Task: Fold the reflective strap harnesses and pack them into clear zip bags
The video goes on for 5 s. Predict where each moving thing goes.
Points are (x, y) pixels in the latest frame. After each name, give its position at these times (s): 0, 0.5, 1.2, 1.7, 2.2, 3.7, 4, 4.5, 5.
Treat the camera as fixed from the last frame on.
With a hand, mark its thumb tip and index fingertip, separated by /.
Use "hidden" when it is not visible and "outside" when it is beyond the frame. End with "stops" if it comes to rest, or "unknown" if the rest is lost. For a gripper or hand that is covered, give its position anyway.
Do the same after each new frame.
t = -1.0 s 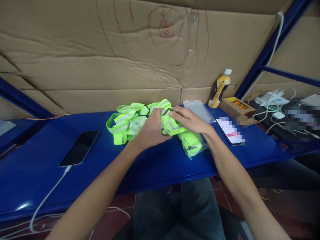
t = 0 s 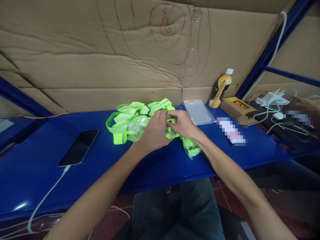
neon reflective strap harness: (170, 128) (165, 124) (163, 121) (159, 119) (156, 118) (165, 118) (164, 120) (164, 120) (169, 127)
clear zip bag: (145, 127) (146, 124) (158, 122) (158, 118) (154, 114) (165, 116) (163, 118) (164, 118) (169, 126)
left hand: (172, 133)/(170, 114) (168, 130)/(167, 108) (173, 135)/(165, 100) (164, 126)/(162, 113) (164, 120)/(155, 99) (168, 110)/(169, 107) (169, 112)/(167, 110) (169, 116)/(167, 113) (173, 119)/(173, 117)
right hand: (165, 122)/(168, 123) (167, 125)/(159, 118) (164, 126)/(161, 116) (163, 123)/(166, 131) (155, 117)/(152, 117) (168, 109)/(168, 111) (164, 118)/(168, 109) (163, 118)/(166, 110) (166, 117)/(165, 111)

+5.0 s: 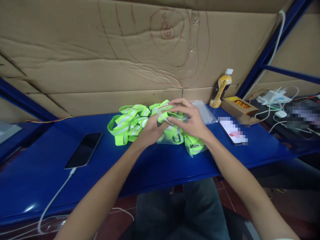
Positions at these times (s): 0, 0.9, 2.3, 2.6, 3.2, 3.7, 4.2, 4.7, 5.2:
neon reflective strap harness: (171, 128) (162, 132) (165, 130) (165, 133) (171, 139) (174, 142) stops
clear zip bag: (170, 127) (161, 131) (165, 129) (166, 130) (171, 136) (175, 143) stops
clear zip bag: (203, 112) (203, 112) (203, 112) (203, 112) (203, 112) (203, 112) (203, 112) (198, 107) (140, 93)
left hand: (175, 120)/(174, 118) (157, 106)/(172, 115) (154, 107)/(153, 111) (154, 108)/(154, 110) (179, 137)/(177, 124) (181, 140)/(177, 126) (184, 141)/(180, 126) (184, 138)/(179, 124) (159, 107)/(159, 106)
right hand: (168, 118)/(166, 113) (161, 127)/(160, 125) (173, 114)/(174, 110) (162, 132)/(171, 124) (184, 137)/(184, 123) (186, 137)/(186, 122) (194, 113)/(196, 109) (200, 107)/(209, 102) (160, 114)/(170, 87)

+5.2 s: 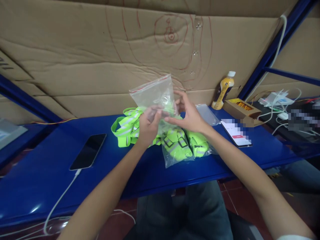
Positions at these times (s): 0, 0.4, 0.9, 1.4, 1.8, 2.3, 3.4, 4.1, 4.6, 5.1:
neon reflective strap harness: (165, 115) (165, 115) (165, 115) (165, 115) (165, 115) (166, 113) (173, 73) (158, 80) (193, 96) (189, 100)
clear zip bag: (154, 100) (157, 107) (161, 109) (177, 102) (169, 108) (162, 120) (157, 129) stops
left hand: (163, 109)/(163, 108) (161, 111)/(160, 117) (159, 111)/(149, 117) (171, 121)/(165, 99) (165, 123)/(162, 103) (168, 130)/(158, 109) unknown
right hand: (164, 116)/(173, 90) (164, 97)/(166, 93) (163, 103)/(166, 101) (172, 119)/(163, 116) (164, 114)/(160, 113) (169, 114)/(166, 108) (185, 72)/(178, 63) (193, 58)/(198, 65) (194, 57)/(203, 61) (182, 65)/(186, 70)

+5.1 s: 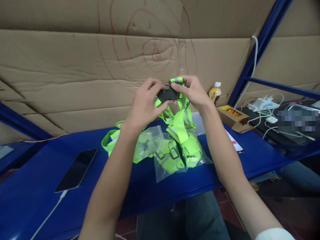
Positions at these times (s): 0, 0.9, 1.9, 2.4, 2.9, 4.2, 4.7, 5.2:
neon reflective strap harness: (176, 113) (178, 124) (155, 131) (170, 120) (167, 126) (163, 120) (161, 115) (166, 117)
left hand: (171, 101)/(170, 92) (138, 101)/(140, 99) unknown
right hand: (166, 83)/(172, 86) (194, 86)/(198, 82) (266, 69)/(268, 74) (167, 84)/(173, 84) (162, 116)/(169, 119) (167, 119)/(174, 115) (164, 107)/(160, 106) unknown

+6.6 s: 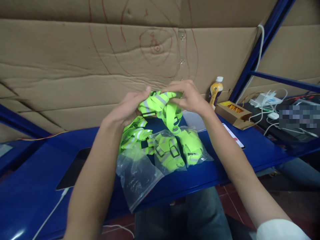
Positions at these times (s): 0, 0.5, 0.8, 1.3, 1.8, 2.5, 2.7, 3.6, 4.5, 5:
neon reflective strap harness: (161, 108) (158, 98) (161, 96) (154, 109) (154, 108) (169, 112) (166, 117) (162, 135) (173, 119) (175, 118)
left hand: (155, 90)/(158, 102) (160, 107)/(153, 94) (169, 103)/(158, 84) (160, 89)/(162, 102) (164, 102)/(160, 104) (176, 118)/(168, 99) (157, 106)/(160, 101) (161, 123)/(159, 122) (146, 123)/(144, 116) (143, 197)/(162, 162)
right hand: (167, 101)/(160, 97) (163, 108)/(157, 87) (167, 101)/(166, 97) (171, 105)/(158, 102) (162, 106)/(153, 97) (161, 110)/(165, 102) (163, 112)/(167, 105) (166, 121)/(159, 123) (178, 108)/(177, 112) (180, 107)/(179, 110)

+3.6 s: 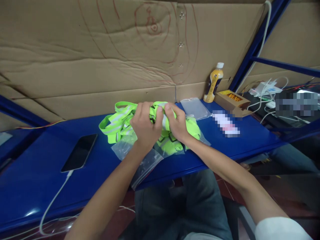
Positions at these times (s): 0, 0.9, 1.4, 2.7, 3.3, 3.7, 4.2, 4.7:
neon reflective strap harness: (160, 120) (171, 105) (173, 105) (160, 117) (158, 121) (161, 121) (159, 125) (160, 124)
clear zip bag: (142, 162) (142, 162) (143, 158) (145, 122) (144, 123) (146, 124) stops
left hand: (159, 108)/(157, 108) (144, 107)/(141, 102) (143, 178)/(161, 146) (164, 128)/(150, 107) (159, 130)/(150, 108) (162, 132)/(152, 106) (162, 135)/(155, 110) (163, 134)/(153, 110)
right hand: (164, 105)/(157, 108) (176, 93)/(175, 98) (179, 93)/(177, 97) (154, 112)/(158, 108) (158, 114)/(150, 114) (163, 115)/(157, 115) (157, 109)/(164, 119) (161, 114)/(157, 117)

